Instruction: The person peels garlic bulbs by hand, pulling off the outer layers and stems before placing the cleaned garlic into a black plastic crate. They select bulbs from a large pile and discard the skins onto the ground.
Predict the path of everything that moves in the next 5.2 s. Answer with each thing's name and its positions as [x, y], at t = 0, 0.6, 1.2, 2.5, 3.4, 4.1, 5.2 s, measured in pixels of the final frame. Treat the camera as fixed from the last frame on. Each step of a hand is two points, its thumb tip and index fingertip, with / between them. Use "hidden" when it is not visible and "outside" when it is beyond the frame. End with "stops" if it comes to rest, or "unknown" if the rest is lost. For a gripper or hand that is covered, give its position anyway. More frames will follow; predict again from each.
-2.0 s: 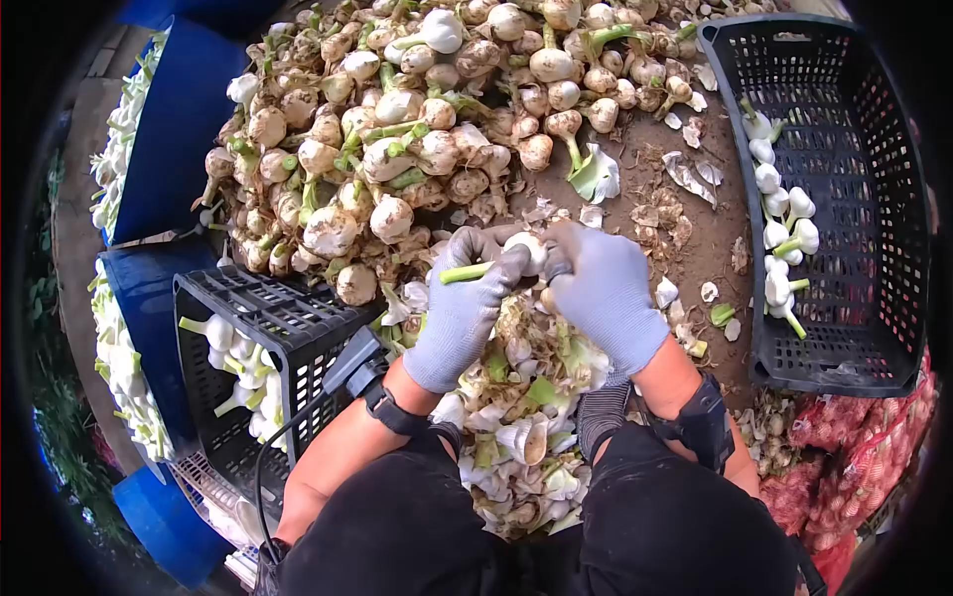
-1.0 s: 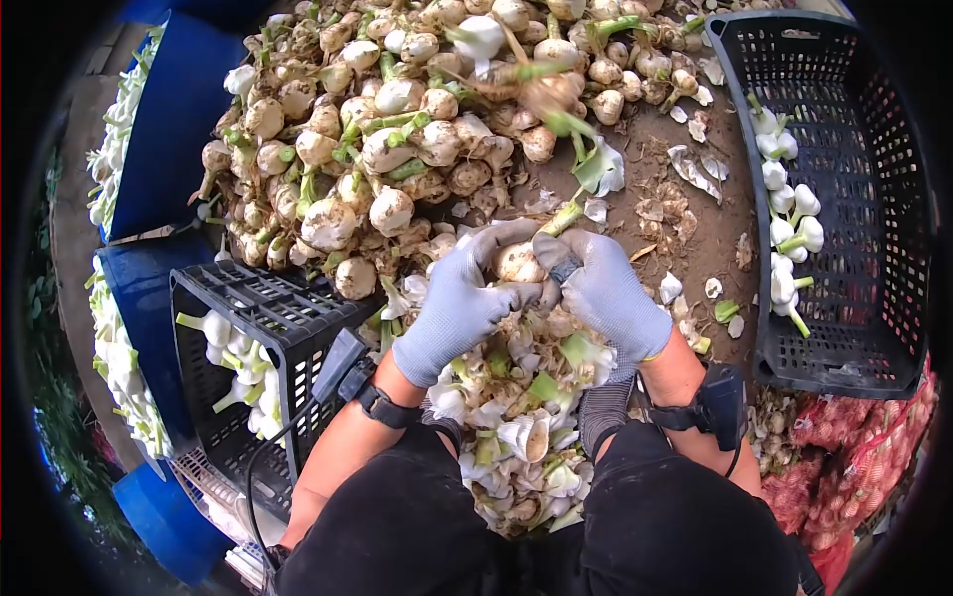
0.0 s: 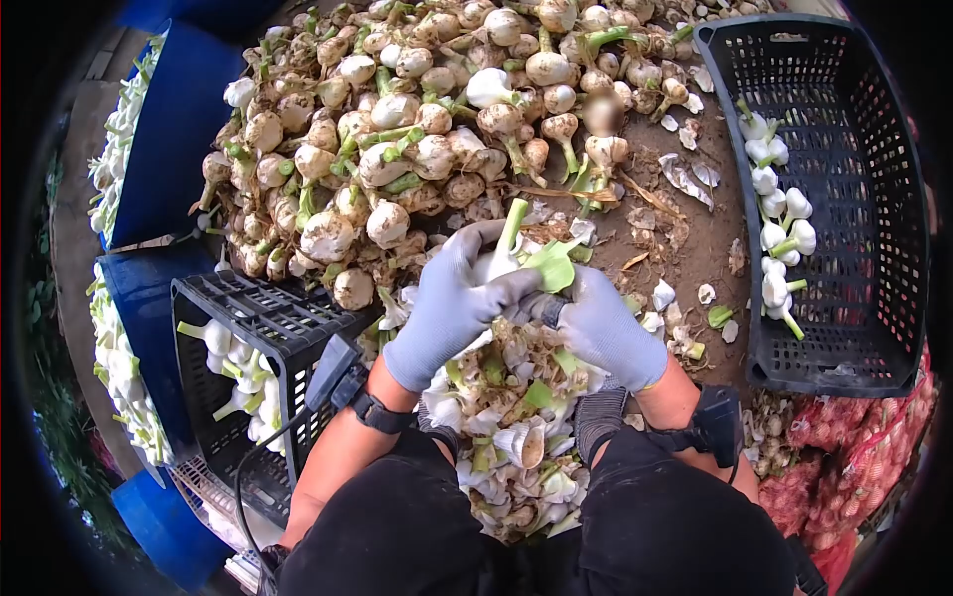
garlic bulb with green stem: [500, 268] [503, 250] [518, 255] hidden hidden hidden hidden
large garlic bulb with dry leaf: [605, 150] [605, 150] [605, 150] [565, 189] [504, 245] [526, 270] [485, 274]
left hand: [515, 249]/[507, 227] [493, 262]/[491, 202] [523, 289]/[515, 267] [547, 254]/[517, 181] [464, 222]/[530, 211] [546, 316]/[526, 236] [471, 240]/[510, 236]
right hand: [529, 293]/[524, 276] [561, 300]/[543, 279] [553, 298]/[561, 254] [583, 186]/[569, 180] [550, 254]/[548, 228] [623, 223]/[618, 193] [518, 289]/[520, 258]

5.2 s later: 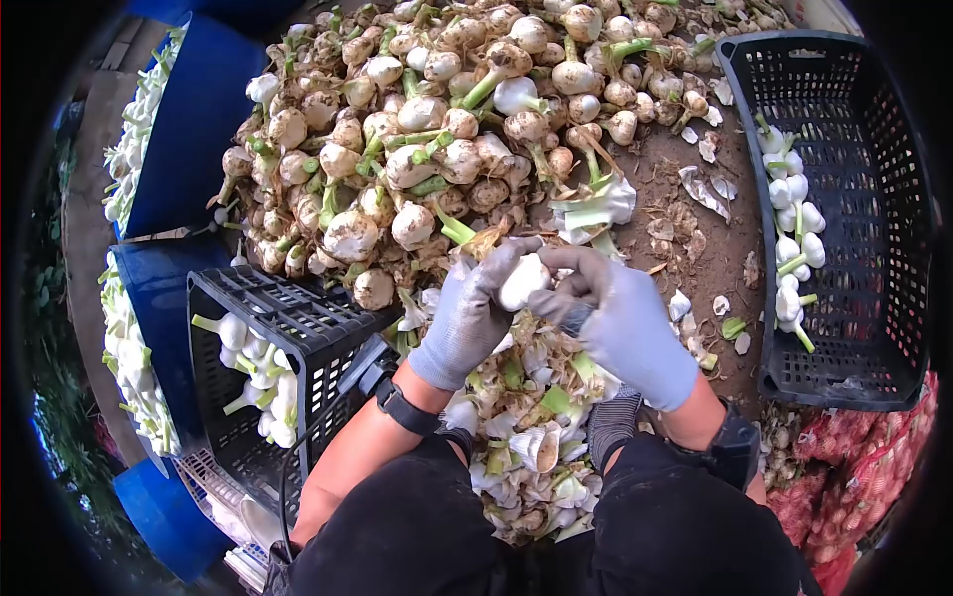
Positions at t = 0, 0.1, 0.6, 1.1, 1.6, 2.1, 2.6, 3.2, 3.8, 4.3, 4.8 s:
large garlic bulb with dry leaf: [521, 280] [520, 277] [530, 275] [512, 313] [208, 420] hidden hidden hidden hidden hidden hidden
small garlic bulb with green stem: hidden hidden hidden [609, 209] [609, 214] [571, 252] [548, 263] [536, 241] [496, 222] [884, 226] [821, 282]
left hand: [501, 246]/[537, 243] [511, 255]/[528, 239] [520, 280]/[524, 248] [538, 355]/[551, 291] [184, 431]/[181, 414] [577, 292]/[570, 219] [557, 292]/[556, 238] [530, 228]/[544, 214] [470, 178]/[504, 181] unknown
right hand: [545, 295]/[547, 265] [545, 279]/[552, 261] [555, 263]/[544, 259] [553, 296]/[503, 281] [610, 222]/[597, 197] [604, 235]/[584, 246] [571, 254]/[562, 260] [569, 256]/[565, 243] [574, 365]/[560, 349] [587, 184]/[576, 172] [649, 163]/[652, 148]

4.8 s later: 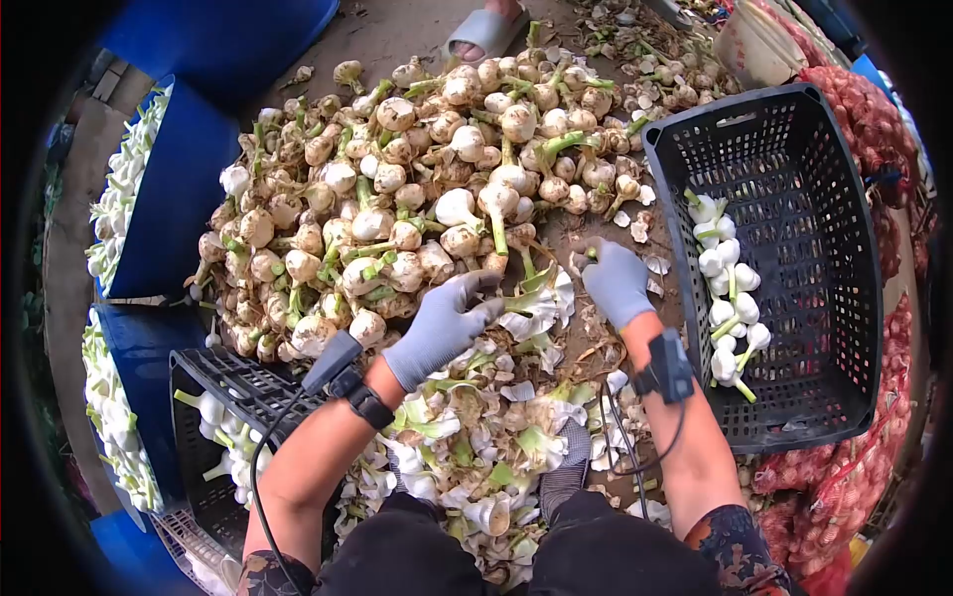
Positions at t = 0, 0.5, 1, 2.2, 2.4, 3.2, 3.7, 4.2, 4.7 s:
small garlic bulb with green stem: [587, 256] [488, 333] [466, 328] [538, 293] [794, 309] [769, 316] stops
garlic bulb with thick green stem: [499, 200] [499, 200] [499, 200] [499, 200] [499, 200] [465, 365] [464, 356] [458, 373] [820, 274]
left hand: [501, 306]/[496, 276] [495, 363]/[477, 315] [440, 342]/[450, 302] [440, 327]/[478, 287] [366, 255]/[390, 216] [485, 390]/[468, 338] [434, 351]/[472, 319] [490, 376]/[480, 348] [516, 205]/[508, 160]
right hand: [578, 256]/[582, 240] [501, 322]/[494, 340] [486, 339]/[488, 323] [483, 442]/[481, 422] [516, 295]/[508, 252] [478, 355]/[480, 367] [495, 368]/[497, 353] [484, 390]/[477, 378] [548, 305]/[542, 286]

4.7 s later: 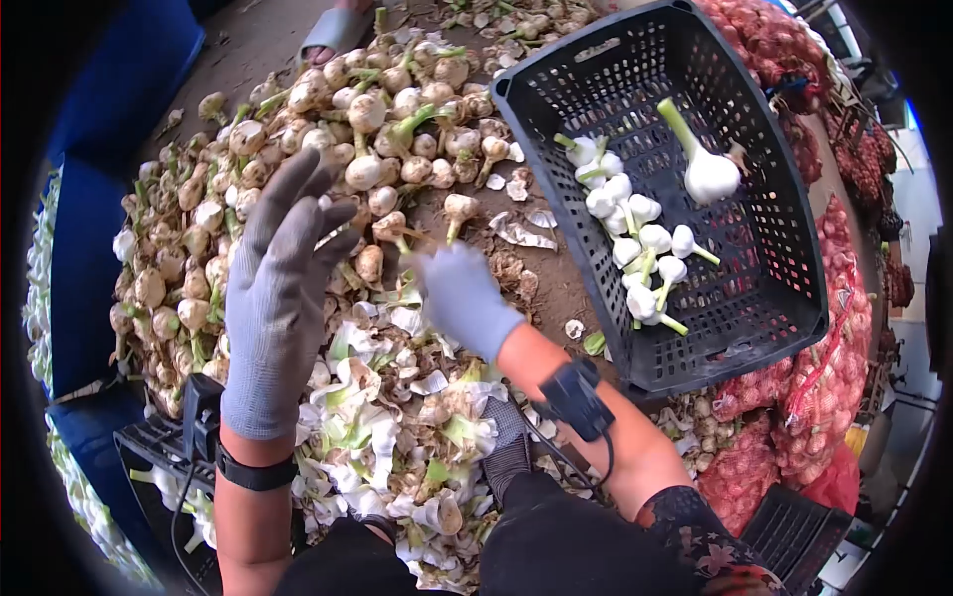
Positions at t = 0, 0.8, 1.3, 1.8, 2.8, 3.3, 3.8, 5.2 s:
garlic bulb with yellowish stem: [460, 209] [363, 363] [357, 352] [355, 341] [616, 163] hidden hidden hidden
large white garlic bulb: [313, 218] [313, 218] [313, 218] [313, 218] [313, 218] [384, 284] [669, 174] hidden
garlic bulb with green stem: [389, 226] [389, 226] [389, 226] [389, 226] [389, 226] [389, 226] [390, 232] [350, 346]
left hand: [295, 201]/[311, 154] [371, 383]/[360, 338] [349, 378]/[344, 327] [346, 353]/[350, 325] [131, 268]/[183, 200] [334, 318]/[317, 268] [340, 313]/[336, 283] [335, 355]/[360, 342]
right hand: [427, 290]/[417, 271] [375, 357]/[383, 370] [380, 348]/[383, 344] [381, 353]/[376, 346] [347, 237]/[350, 214] [405, 286]/[385, 276] [400, 242]/[373, 233] [396, 361]/[379, 352]

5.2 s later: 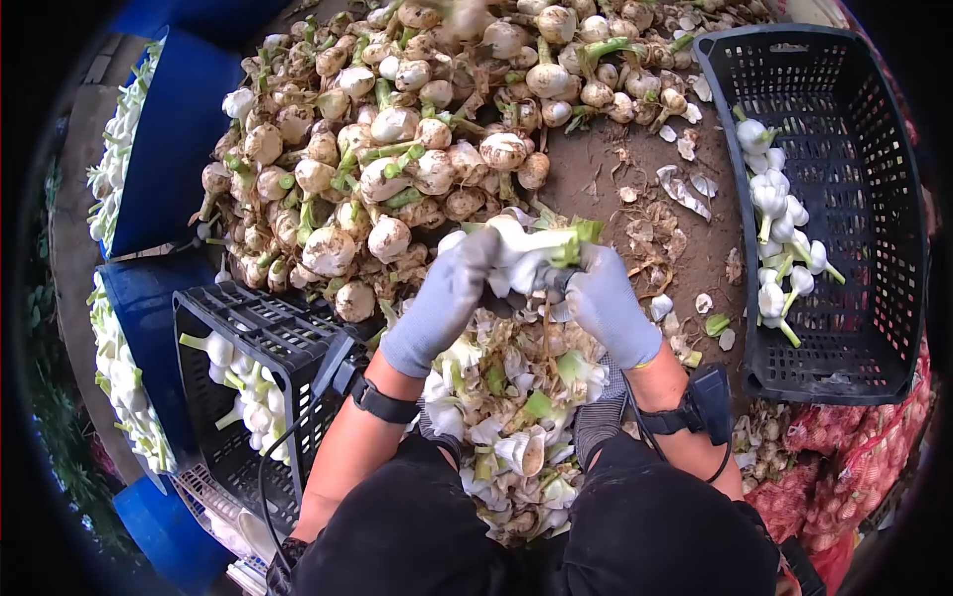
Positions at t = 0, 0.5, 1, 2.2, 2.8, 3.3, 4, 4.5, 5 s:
garlic bulb with green stem: [503, 246] [527, 293] [886, 214] hidden hidden hidden hidden hidden hidden
garlic bulb with green stem: hidden hidden hidden [529, 277] [505, 281] [489, 277] [494, 302] [701, 165] hidden
small reddish garlic bulb: hidden hidden hidden [561, 191] [561, 191] [561, 191] [561, 191] [559, 202] [556, 212]
left hand: [500, 247]/[517, 244] [531, 264]/[548, 260] [416, 10]/outside [539, 313]/[536, 246] [534, 296]/[520, 232] [492, 275]/[495, 235] [496, 271]/[498, 256] [538, 76]/[532, 30] [539, 248]/[522, 194]
right hand: [552, 276]/[535, 261] [589, 258]/[596, 249] [528, 252]/[534, 229] [554, 266]/[538, 275] [544, 288]/[540, 274] [536, 285]/[532, 256] [529, 316]/[518, 301] [525, 382]/[502, 338] [588, 219]/[572, 204]

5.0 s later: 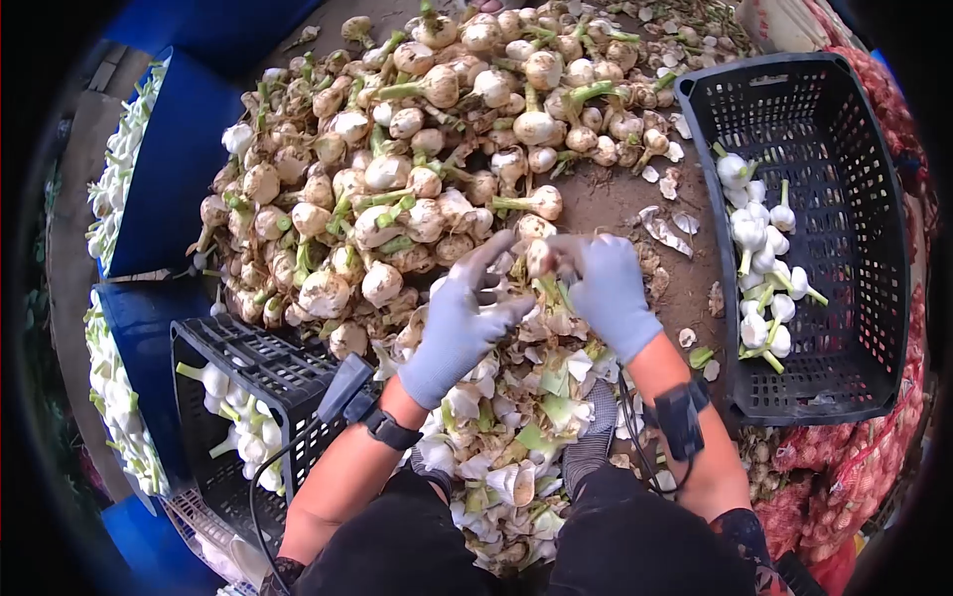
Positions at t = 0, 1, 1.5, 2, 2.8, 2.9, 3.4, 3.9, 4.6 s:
small reddish garlic bulb: [541, 259] [498, 299] [500, 324] [494, 313] [484, 318] [477, 277] [824, 261] hidden hidden
garlic bulb with long thin stem: hidden hidden hidden hidden [579, 223] [579, 223] [577, 230] [518, 298] [513, 312]
left hand: [524, 296]/[508, 244] [507, 321]/[498, 286] [474, 312]/[514, 307] [494, 342]/[497, 319] [479, 303]/[500, 266] [472, 262]/[491, 227] [521, 276]/[507, 220] [515, 329]/[499, 252] [543, 331]/[504, 271]
right hand: [571, 265]/[555, 251] [528, 315]/[515, 315] [541, 326]/[530, 299] [531, 340]/[507, 316] [593, 337]/[580, 315] [556, 386]/[534, 356] [581, 256]/[589, 234] [544, 322]/[536, 292] [548, 299]/[523, 292]

